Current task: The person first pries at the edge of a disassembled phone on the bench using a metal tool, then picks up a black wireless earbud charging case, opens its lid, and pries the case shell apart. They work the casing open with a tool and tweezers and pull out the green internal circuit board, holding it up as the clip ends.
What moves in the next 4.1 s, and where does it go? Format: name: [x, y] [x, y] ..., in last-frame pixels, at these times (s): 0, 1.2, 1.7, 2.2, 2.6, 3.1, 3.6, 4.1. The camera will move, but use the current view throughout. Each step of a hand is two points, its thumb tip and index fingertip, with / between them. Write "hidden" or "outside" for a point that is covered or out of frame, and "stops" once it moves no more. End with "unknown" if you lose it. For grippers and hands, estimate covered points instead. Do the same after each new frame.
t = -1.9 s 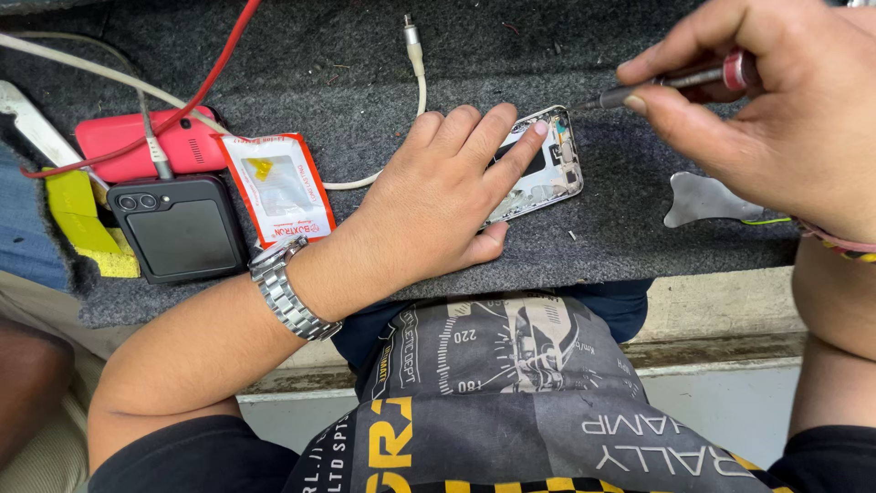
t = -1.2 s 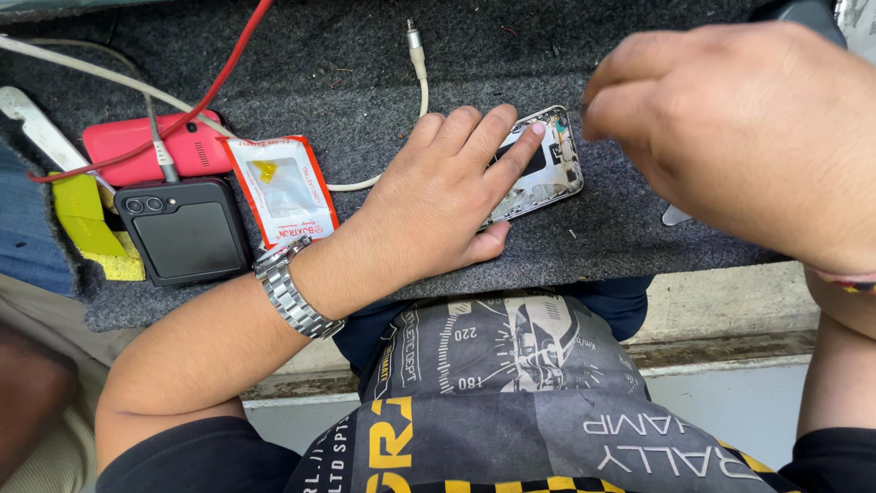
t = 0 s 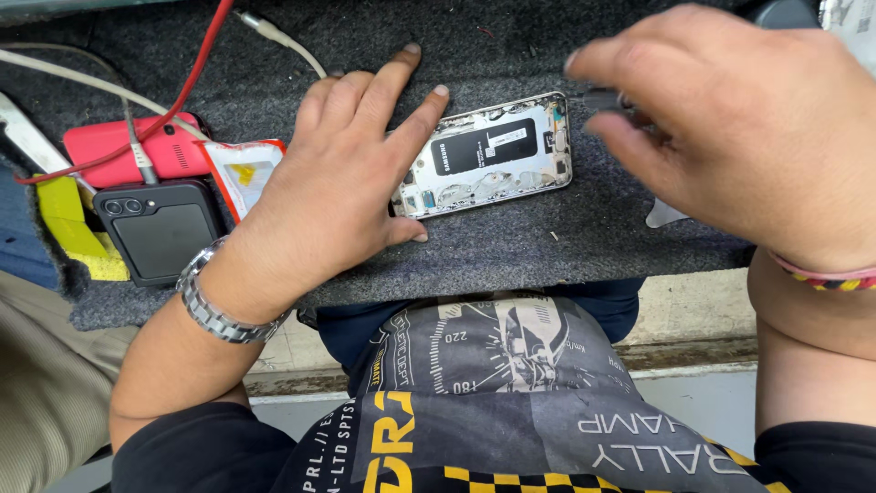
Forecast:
precision screwdriver with red cap: [616, 100] [638, 87] [640, 93] [642, 98] [596, 96] [582, 101] [568, 106] [555, 110]
right hand: [596, 123]/[592, 61] [608, 113]/[613, 46] [623, 113]/[615, 71] [629, 118]/[628, 82] [602, 115]/[583, 78] [564, 101]/[569, 80] [571, 92]/[562, 62] [546, 136]/[529, 106]

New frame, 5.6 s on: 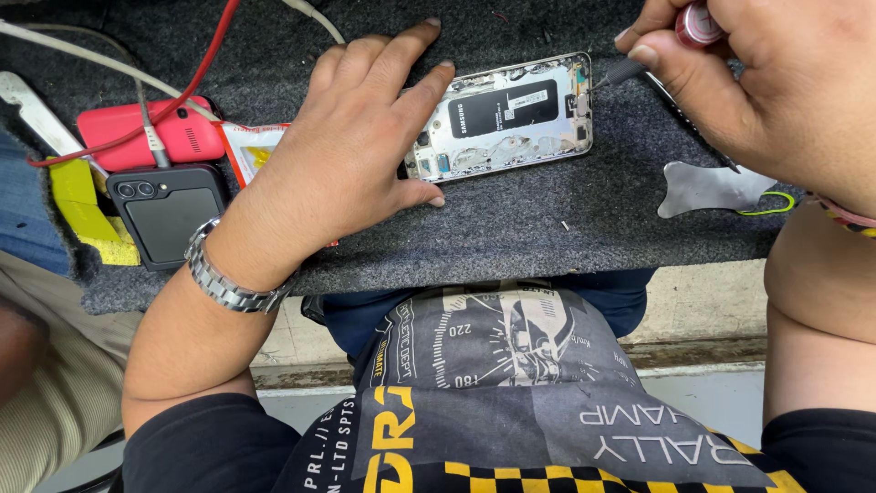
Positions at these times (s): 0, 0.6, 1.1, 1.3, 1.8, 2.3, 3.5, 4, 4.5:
precision screwdriver with red cap: [654, 53] [662, 62] [664, 71] [658, 76] [678, 66] [669, 70] [681, 74] [657, 85] [650, 109]
right hand: [647, 46]/[650, 40] [628, 87]/[647, 57] [615, 97]/[638, 52] [614, 95]/[637, 46] [615, 97]/[631, 36] [625, 114]/[630, 25] [623, 104]/[636, 41] [644, 110]/[657, 81] [644, 124]/[660, 99]

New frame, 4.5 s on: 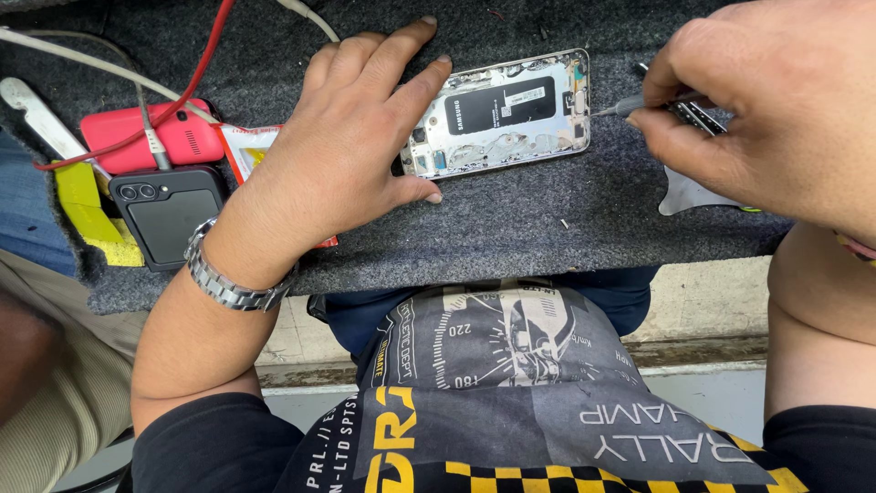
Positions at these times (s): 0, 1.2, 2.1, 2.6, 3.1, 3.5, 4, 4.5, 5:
precision screwdriver with red cap: [641, 104] [758, 45] [704, 73] stops
metal tweezers: [695, 114] [695, 114] [679, 101] [692, 111] [736, 167] [671, 162] [662, 144] [674, 125] [703, 55]
left hand: [429, 201]/[446, 61] [430, 199]/[443, 62] [433, 196]/[444, 60] [430, 197]/[443, 60] [432, 200]/[445, 63] [468, 203]/[448, 85] [476, 210]/[452, 96] [477, 210]/[456, 84] [435, 194]/[431, 52]
right hand: [644, 120]/[659, 95] [742, 68]/[764, 65] [706, 126]/[725, 108] [704, 146]/[725, 110] [672, 142]/[698, 139] [626, 139]/[655, 137] [628, 117]/[659, 122] [628, 106]/[660, 99] [631, 89]/[660, 64]

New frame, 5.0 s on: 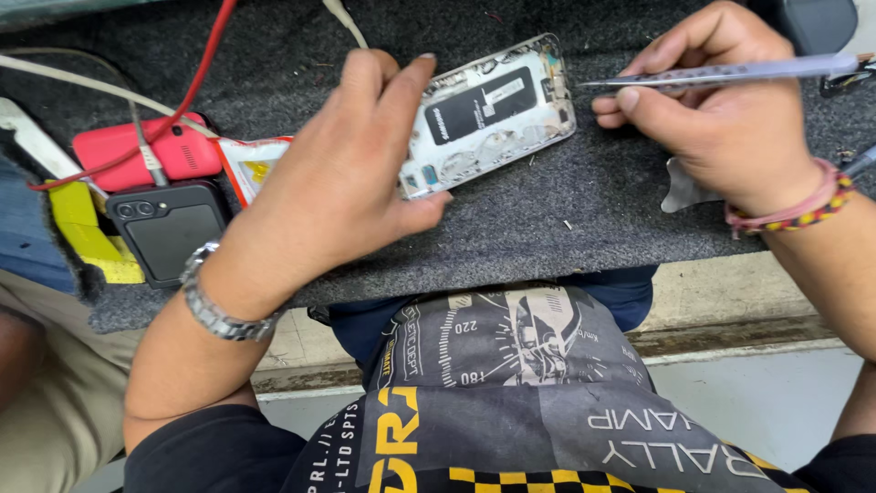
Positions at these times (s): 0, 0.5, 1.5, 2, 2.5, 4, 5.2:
disassembled white Samsung phone: [482, 118] [484, 125] [498, 139] [501, 135] [498, 128] [504, 133] [498, 123]
metal tweezers: [719, 73] [690, 92] [618, 171] [605, 162] [605, 154] [679, 97] [617, 139]
left hand: [436, 199]/[428, 57] [443, 215]/[435, 67] [470, 233]/[433, 92] [485, 232]/[433, 98] [482, 226]/[428, 88] [482, 228]/[436, 93] [481, 224]/[423, 90]
right hand: [629, 87]/[658, 61] [608, 92]/[641, 81] [577, 140]/[576, 136] [586, 135]/[574, 129] [587, 138]/[556, 122] [600, 92]/[639, 81] [586, 112]/[585, 109]

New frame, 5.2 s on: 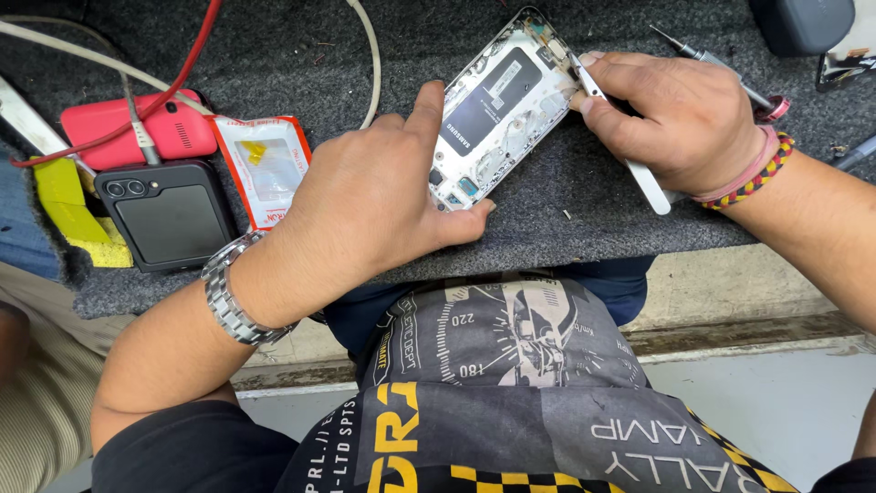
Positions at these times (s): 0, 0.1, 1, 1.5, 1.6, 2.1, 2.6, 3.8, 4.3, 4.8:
disassembled white Samsung phone: [498, 112] [497, 110] [490, 100] [492, 97] [492, 95] [493, 97] [493, 100] [499, 104] [515, 123] [506, 127]
metal tweezers: [616, 130] [615, 128] [622, 131] [655, 84] [651, 93] [642, 110] [670, 77] [612, 157] [706, 75] [683, 1]
left hand: [479, 214]/[423, 77] [480, 213]/[424, 75] [477, 201]/[421, 73] [467, 202]/[413, 60] [466, 200]/[415, 57] [468, 197]/[418, 57] [467, 202]/[416, 60] [484, 207]/[422, 71] [482, 212]/[467, 75] [234, 257]/[57, 241]
right hand: [586, 102]/[586, 98] [587, 103]/[587, 99] [596, 98]/[587, 83] [592, 75]/[605, 59] [589, 77]/[602, 64] [597, 75]/[602, 64] [603, 70]/[618, 60] [578, 90]/[572, 75] [682, 16]/[682, 11] outside

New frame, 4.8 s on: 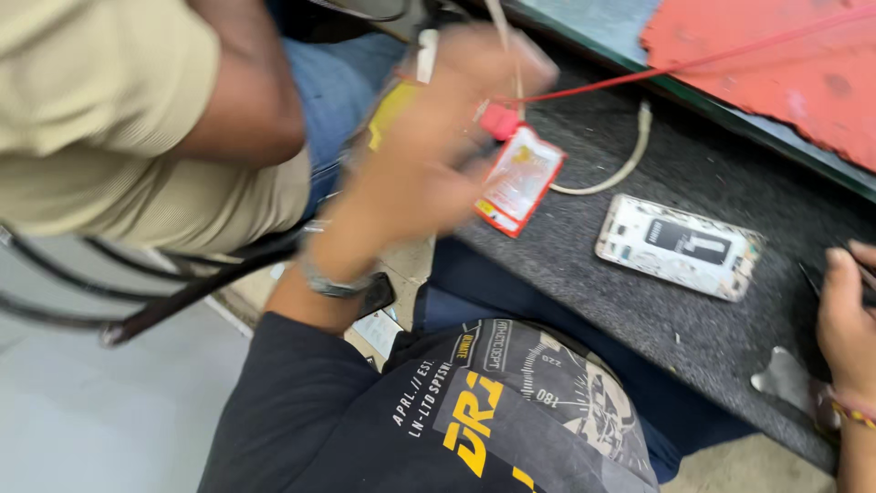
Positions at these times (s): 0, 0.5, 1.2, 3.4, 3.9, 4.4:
metal tweezers: [813, 282] [835, 273] hidden [777, 231] stops
left hand: [497, 181]/[478, 101] [126, 154]/[164, 147] [578, 262]/[582, 250] unknown
right hand: [838, 253]/[845, 249] [818, 239]/[826, 253] [814, 238]/[830, 270] [771, 277]/[800, 282] stops

